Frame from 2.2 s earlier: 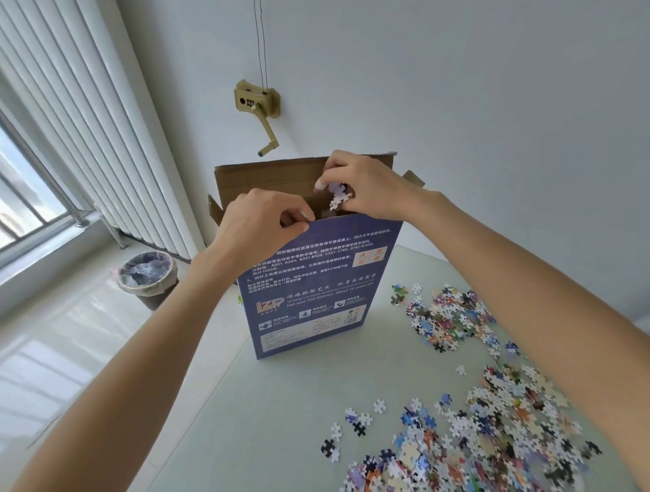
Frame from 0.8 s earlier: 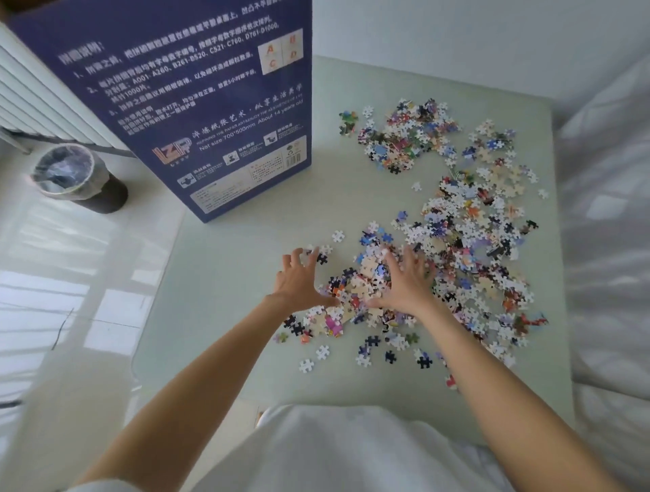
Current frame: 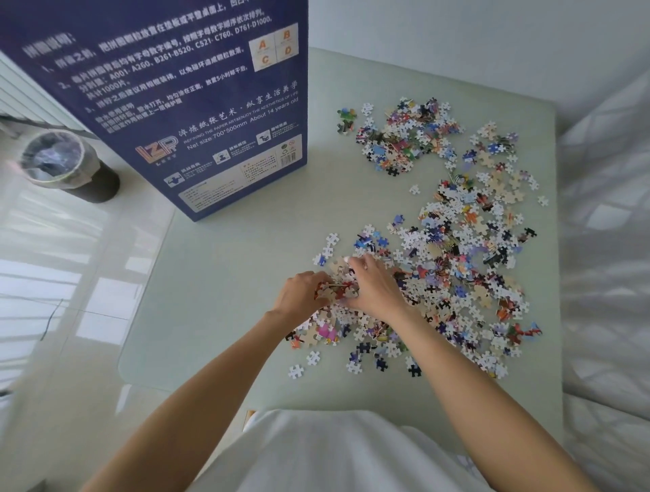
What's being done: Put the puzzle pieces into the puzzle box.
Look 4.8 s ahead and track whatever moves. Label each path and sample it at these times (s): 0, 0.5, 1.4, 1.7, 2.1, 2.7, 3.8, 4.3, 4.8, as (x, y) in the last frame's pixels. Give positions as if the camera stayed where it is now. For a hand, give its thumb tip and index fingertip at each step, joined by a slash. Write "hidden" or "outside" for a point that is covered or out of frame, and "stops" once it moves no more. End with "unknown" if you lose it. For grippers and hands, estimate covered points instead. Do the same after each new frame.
handful of puzzle pieces: (326, 289) (312, 278) (294, 240) (211, 47) outside outside hidden hidden hidden
handful of puzzle pieces: (347, 282) (344, 279) (379, 248) (389, 166) outside outside hidden hidden hidden
left hand: (332, 298)/(330, 276) (312, 281)/(312, 268) (303, 248)/(306, 232) (235, 54)/(234, 13) outside outside outside (312, 238)/(311, 211) (345, 293)/(334, 236)
right hand: (337, 299)/(346, 260) (340, 292)/(346, 261) (363, 257)/(383, 230) (367, 163)/(376, 144) outside outside outside (366, 248)/(368, 227) (353, 248)/(368, 218)

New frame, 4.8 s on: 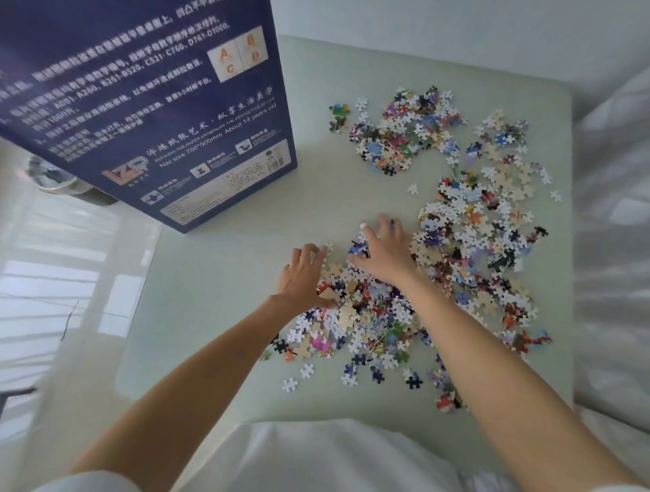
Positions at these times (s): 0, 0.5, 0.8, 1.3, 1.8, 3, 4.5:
handful of puzzle pieces: hidden (332, 295) (333, 297) (330, 299) (297, 288) hidden hidden
handful of puzzle pieces: hidden (348, 290) (350, 296) (351, 298) (352, 285) outside hidden
left hand: (338, 303)/(326, 244) (339, 303)/(332, 272) (340, 304)/(334, 280) (335, 304)/(334, 289) (303, 293)/(302, 279) outside (272, 318)/(263, 280)
right hand: (347, 256)/(363, 222) (341, 307)/(345, 257) (337, 319)/(353, 276) (343, 311)/(352, 283) (347, 289)/(352, 267) outside (319, 300)/(324, 262)

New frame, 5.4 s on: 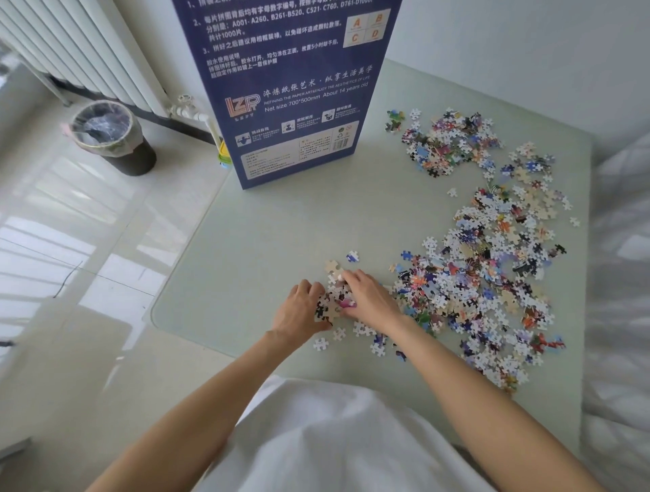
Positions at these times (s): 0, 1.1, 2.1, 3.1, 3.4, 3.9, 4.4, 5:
handful of puzzle pieces: (325, 306) (336, 305) (319, 36) hidden hidden hidden hidden hidden
handful of puzzle pieces: (343, 294) (355, 300) (428, 100) hidden hidden hidden hidden hidden
left hand: (333, 324)/(322, 290) (337, 311)/(335, 287) (326, 52)/(322, 20) outside outside (332, 268)/(337, 219) (332, 331)/(344, 282) (374, 314)/(358, 268)
right hand: (341, 307)/(341, 278) (352, 308)/(352, 292) (395, 122)/(398, 93) outside outside (370, 274)/(366, 247) (374, 324)/(388, 298) (397, 310)/(423, 281)

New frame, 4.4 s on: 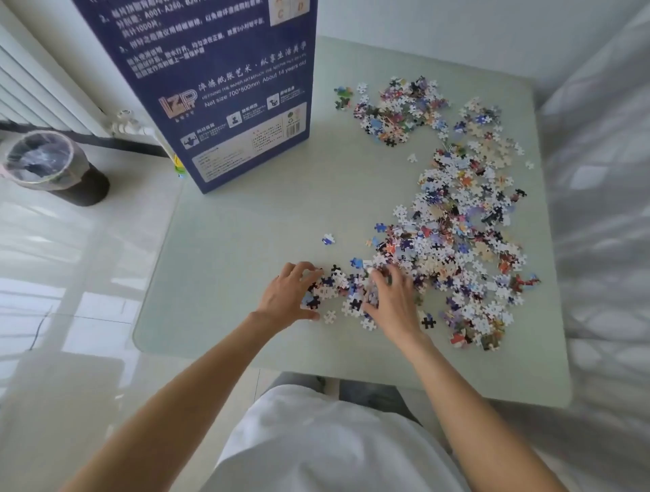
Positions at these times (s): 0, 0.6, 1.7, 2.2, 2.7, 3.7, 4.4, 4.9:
handful of puzzle pieces: hidden (343, 276) (309, 255) (307, 252) (303, 217) hidden hidden hidden
handful of puzzle pieces: hidden (390, 271) (362, 248) (352, 247) (370, 227) outside hidden hidden
left hand: (322, 315)/(325, 266) (359, 289)/(336, 249) (316, 263)/(310, 248) (316, 256)/(308, 245) (304, 221)/(301, 205) outside outside (326, 207)/(329, 184)
right hand: (362, 300)/(370, 271) (381, 281)/(400, 248) (357, 251)/(362, 234) (347, 248)/(352, 239) (362, 230)/(366, 216) outside outside (379, 237)/(377, 212)

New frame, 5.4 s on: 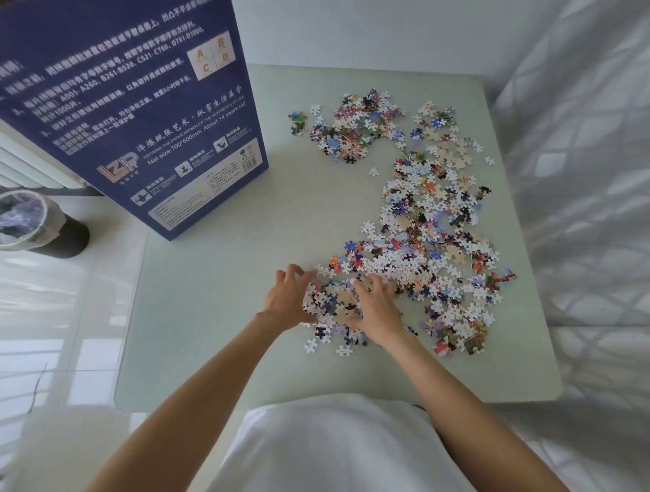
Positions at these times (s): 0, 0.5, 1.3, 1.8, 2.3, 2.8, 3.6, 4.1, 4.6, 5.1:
handful of puzzle pieces: (315, 299) (312, 297) (313, 293) (316, 293) (300, 283) (244, 204) hidden hidden hidden hidden
handful of puzzle pieces: (347, 301) (334, 299) (332, 293) (343, 292) (349, 280) (333, 225) outside hidden hidden hidden
left hand: (319, 320)/(314, 267) (318, 311)/(320, 277) (321, 306)/(321, 279) (323, 298)/(325, 277) (305, 288)/(297, 276) (254, 210)/(253, 197) outside outside (124, 43)/(139, 42) (320, 309)/(308, 255)
right hand: (346, 315)/(352, 281) (327, 315)/(337, 274) (327, 308)/(335, 274) (336, 300)/(342, 276) (341, 284)/(350, 271) (321, 234)/(329, 218) outside outside (224, 58)/(214, 51) (368, 295)/(379, 261)

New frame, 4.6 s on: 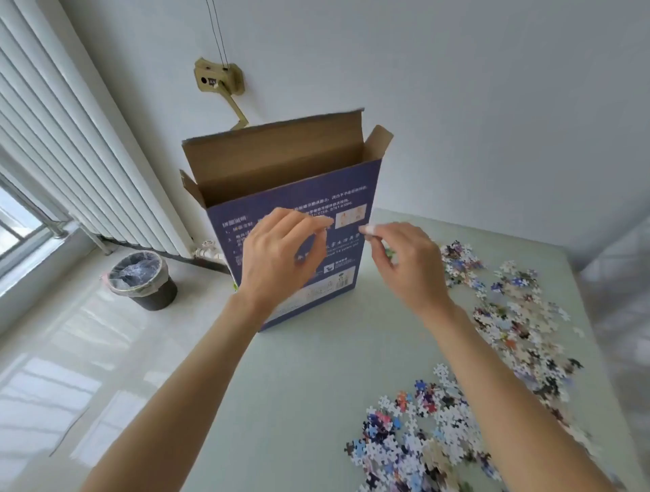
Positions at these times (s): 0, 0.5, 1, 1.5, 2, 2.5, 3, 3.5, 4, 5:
handful of puzzle pieces: hidden hidden (381, 440) (381, 434) (381, 436) (380, 427) (367, 413) (369, 419) (361, 411) hidden
handful of puzzle pieces: hidden hidden (406, 451) (403, 446) (402, 445) (410, 444) (419, 432) (408, 437) (414, 428) (304, 150)
left hand: (322, 225)/(326, 221) (382, 453)/(378, 384) (386, 468)/(390, 405) (385, 454)/(388, 412) (387, 447)/(387, 413) (383, 432)/(385, 415) (372, 415)/(374, 408) (370, 431)/(373, 403) (364, 417)/(367, 406) (286, 168)/(290, 164)
right hand: (373, 235)/(366, 228) (436, 454)/(453, 416) (390, 467)/(411, 429) (392, 459)/(411, 427) (388, 457)/(407, 426) (404, 447)/(414, 421) (410, 428)/(421, 444) (400, 443)/(410, 418) (409, 431)/(416, 423) (311, 147)/(305, 145)

